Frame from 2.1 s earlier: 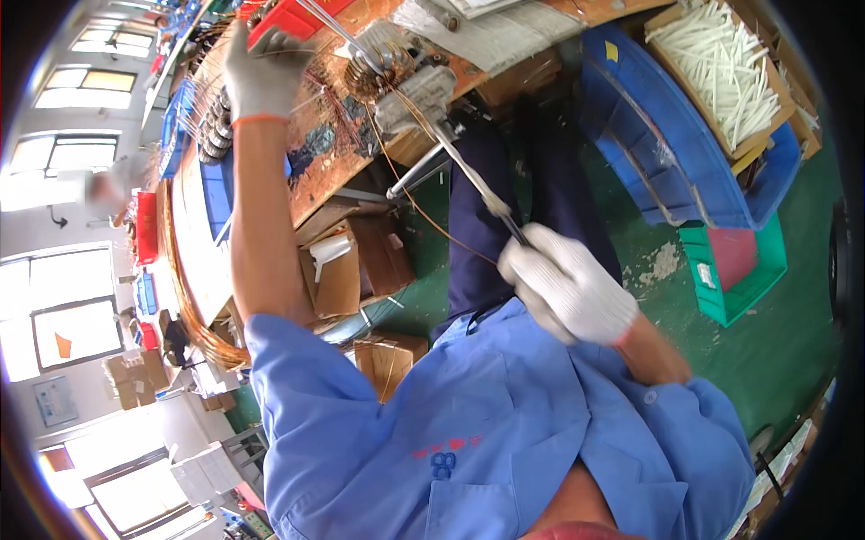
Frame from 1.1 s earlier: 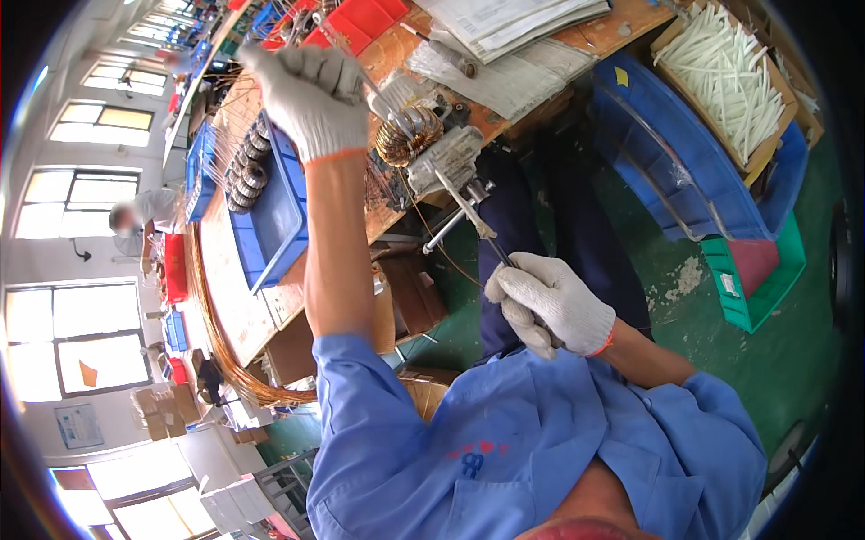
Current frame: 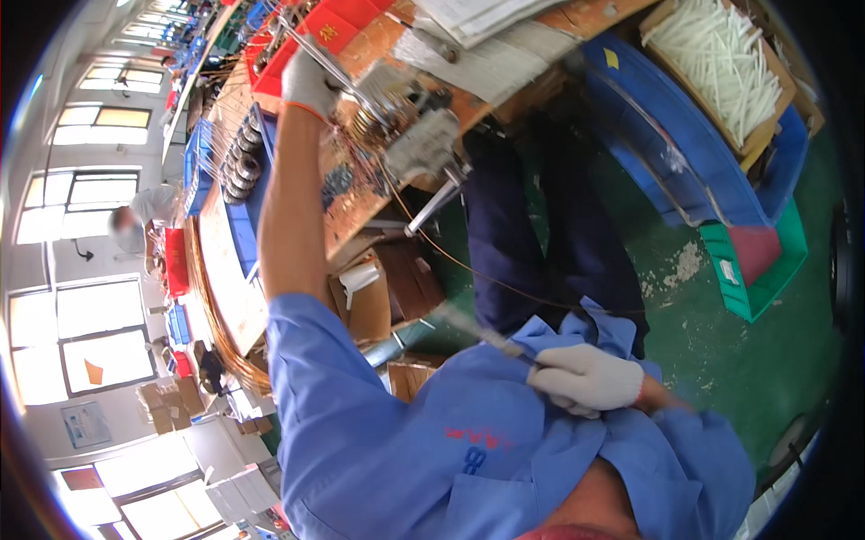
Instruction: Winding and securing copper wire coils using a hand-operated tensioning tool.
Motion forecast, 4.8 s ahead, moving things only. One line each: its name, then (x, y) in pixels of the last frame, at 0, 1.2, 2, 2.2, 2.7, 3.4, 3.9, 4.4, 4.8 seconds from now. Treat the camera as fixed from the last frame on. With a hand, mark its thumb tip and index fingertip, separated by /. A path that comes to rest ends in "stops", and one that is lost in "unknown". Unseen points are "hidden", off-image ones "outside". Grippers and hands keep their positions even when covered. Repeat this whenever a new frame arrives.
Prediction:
tape-wrapped metal winding hook: (511, 348) (624, 345) (711, 219) (556, 228) (410, 153) (562, 354) (422, 155) (612, 337) (405, 149)
long copper wire strand: hidden (488, 194) (595, 214) (716, 145) (633, 177) (475, 239) (594, 71) (515, 256) (536, 238)
left hand: (310, 32)/(318, 55) (455, 80)/(490, 93) (385, 32)/(359, 85) outside/(369, 25) (357, 19)/(375, 33) (463, 146)/(470, 122) (342, 17)/(357, 37) (563, 97)/(486, 113) (336, 33)/(352, 45)
right hand: (538, 350)/(543, 370) (645, 412)/(627, 404) (695, 254)/(673, 273) (568, 265)/(567, 287) (419, 174)/(406, 209) (595, 398)/(587, 405) (440, 180)/(431, 216) (627, 357)/(628, 378) (419, 185)/(429, 228)

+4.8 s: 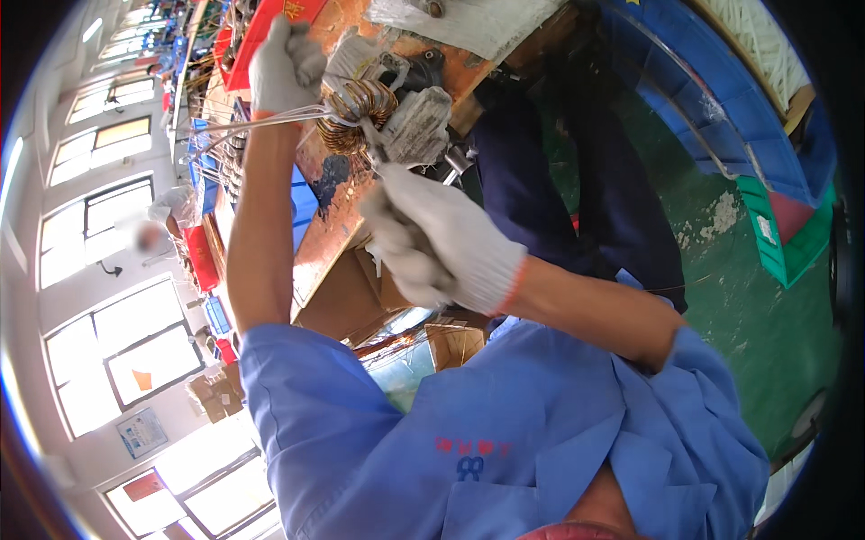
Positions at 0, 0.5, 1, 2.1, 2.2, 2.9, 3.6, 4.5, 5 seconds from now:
tape-wrapped metal winding hook: (377, 148) (610, 296) (468, 220) (377, 136) (397, 176) hidden hidden hidden hidden
copper-wound toroidal coil: (357, 116) (357, 116) (357, 116) (357, 116) (357, 116) (357, 116) (357, 116) (314, 146) (283, 169)
long copper wire strand: (551, 224) (579, 193) (331, 75) hidden hidden (509, 59) hidden (421, 201) (458, 192)
steel vise handle: (409, 227) (409, 227) (409, 227) (409, 227) (409, 227) (409, 227) (409, 227) (515, 123) (505, 136)
left hand: (280, 21)/(303, 28) (466, 42)/(460, 57) outside/(295, 10) (301, 21)/(315, 31) (285, 66)/(297, 69) (400, 100)/(367, 69) (405, 95)/(380, 73) (408, 88)/(382, 57) (307, 126)/(311, 93)
right hand: (403, 187)/(420, 239) (630, 321)/(624, 345) (499, 263)/(499, 309) (406, 192)/(408, 241) (440, 197)/(438, 247) (490, 40)/(488, 29) (510, 166)/(500, 155) (514, 110)/(535, 104) (423, 280)/(423, 204)

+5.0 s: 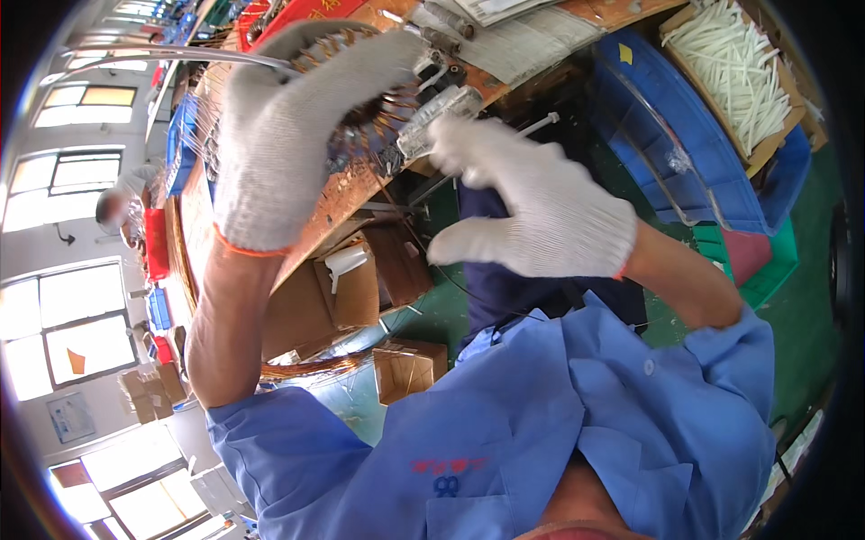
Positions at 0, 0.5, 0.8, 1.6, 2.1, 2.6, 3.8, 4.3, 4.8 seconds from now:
copper-wound toroidal coil: (349, 97) (486, 248) (488, 184) (405, 77) (382, 79) (411, 82) hidden (400, 86) (400, 86)
long copper wire strand: (468, 184) (547, 166) (500, 123) (392, 49) (329, 61) (349, 38) hidden (612, 95) (265, 182)
steel vise handle: (532, 128) (532, 128) (493, 146) (415, 184) (460, 165) (508, 147) stops
left hand: (404, 58)/(398, 42) (472, 291)/(467, 198) (499, 193)/(473, 126) (404, 59)/(389, 64) (378, 64)/(379, 65) (389, 64)/(394, 70) (428, 77)/(429, 54) (542, 134)/(520, 115) (302, 186)/(342, 233)
right hand: (448, 241)/(454, 174) (526, 292)/(523, 290) (535, 244)/(516, 225) (418, 242)/(411, 228) (437, 126)/(424, 113) (451, 34)/(433, 29) (462, 23)/(459, 19) unknown

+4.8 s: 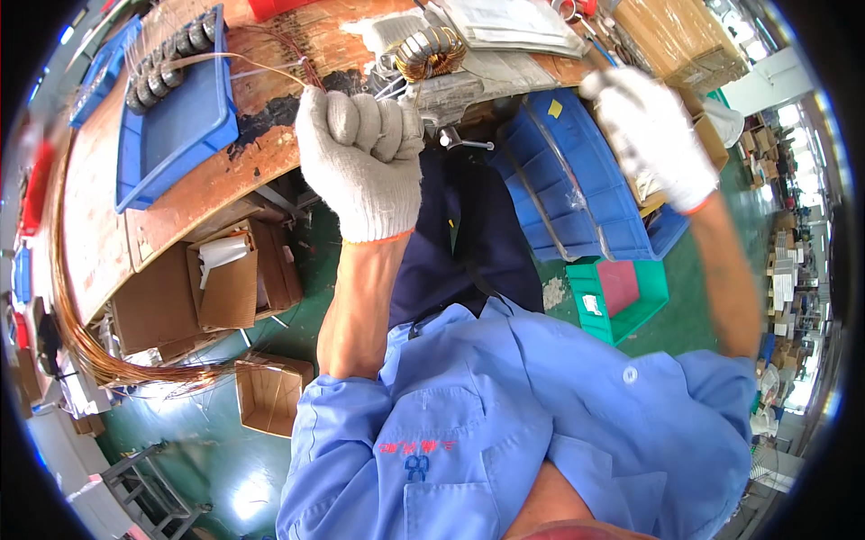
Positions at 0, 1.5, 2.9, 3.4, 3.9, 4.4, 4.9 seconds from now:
tape-wrapped metal winding hook: hidden (537, 356) (519, 431) (457, 106) (455, 82) (521, 459) (448, 78)
long copper wire strand: (264, 67) (428, 268) (500, 260) (182, 247) (260, 228) (458, 312) (470, 267)
left hand: (319, 82)/(339, 149) (417, 71)/(357, 40) (385, 43)/(354, 13) outside outside (397, 52)/outside outside
right hand: (605, 96)/(597, 87) (562, 396)/(556, 393) (555, 445)/(549, 430) (472, 141)/(451, 164) (465, 112)/(464, 139) (562, 452)/(555, 440) (465, 122)/(448, 150)

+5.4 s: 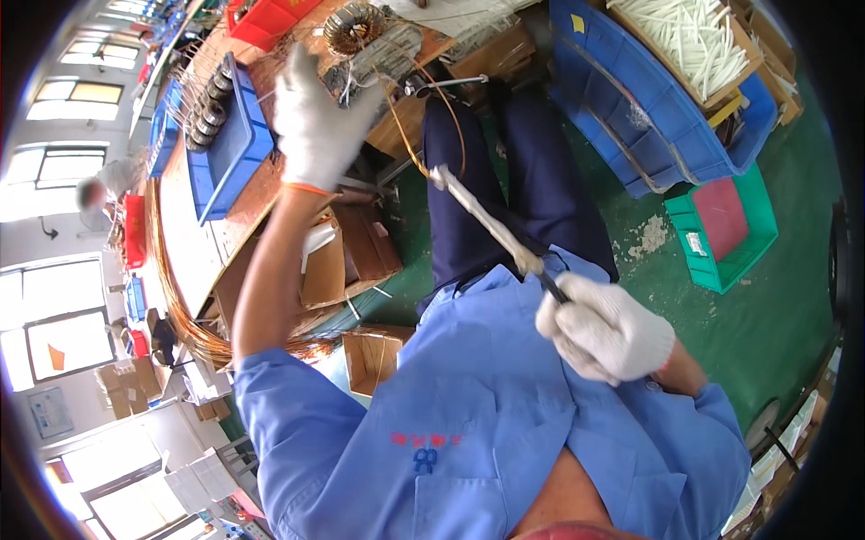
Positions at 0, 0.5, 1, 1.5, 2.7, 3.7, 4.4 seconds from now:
tape-wrapped metal winding hook: (530, 263) (390, 67) (546, 317) (376, 56) (511, 239) (596, 392) (526, 241)
long copper wire strand: (430, 169) (191, 213) (424, 175) (247, 287) hidden (424, 233) (426, 97)
left hand: (360, 66)/(295, 41) outside (348, 48)/(295, 28) outside outside (378, 17)/outside (391, 29)/(371, 12)
right hand: (554, 318)/(553, 337) (420, 91)/(407, 124) (575, 363)/(564, 364) (399, 75)/(379, 107) (546, 264)/(545, 286) (607, 369)/(585, 371) (566, 260)/(563, 298)

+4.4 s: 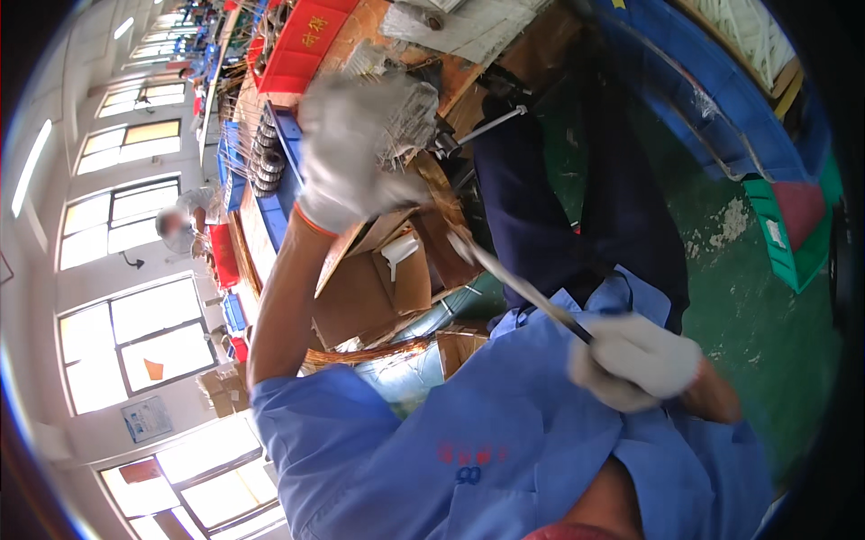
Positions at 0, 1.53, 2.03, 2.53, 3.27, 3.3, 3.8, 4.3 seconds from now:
tape-wrapped metal winding hook: (561, 317) (549, 236) (490, 225) (399, 146) (463, 168) (440, 158) (496, 187) hidden
long copper wire strand: (443, 196) (673, 171) (538, 107) (430, 81) (453, 68) (450, 70) (423, 126) (465, 124)
left hand: (393, 115)/(375, 81) outside/(387, 12) (347, 55)/(335, 24) outside/(350, 19) outside/(422, 6) outside/(404, 10) (376, 93)/(372, 60) (395, 102)/(390, 68)
right hand: (595, 341)/(590, 373) (585, 265)/(582, 314) (528, 271)/(539, 329) (416, 162)/(416, 209) (513, 222)/(505, 265) (481, 197)/(471, 241) (538, 247)/(533, 297) (529, 1)/outside

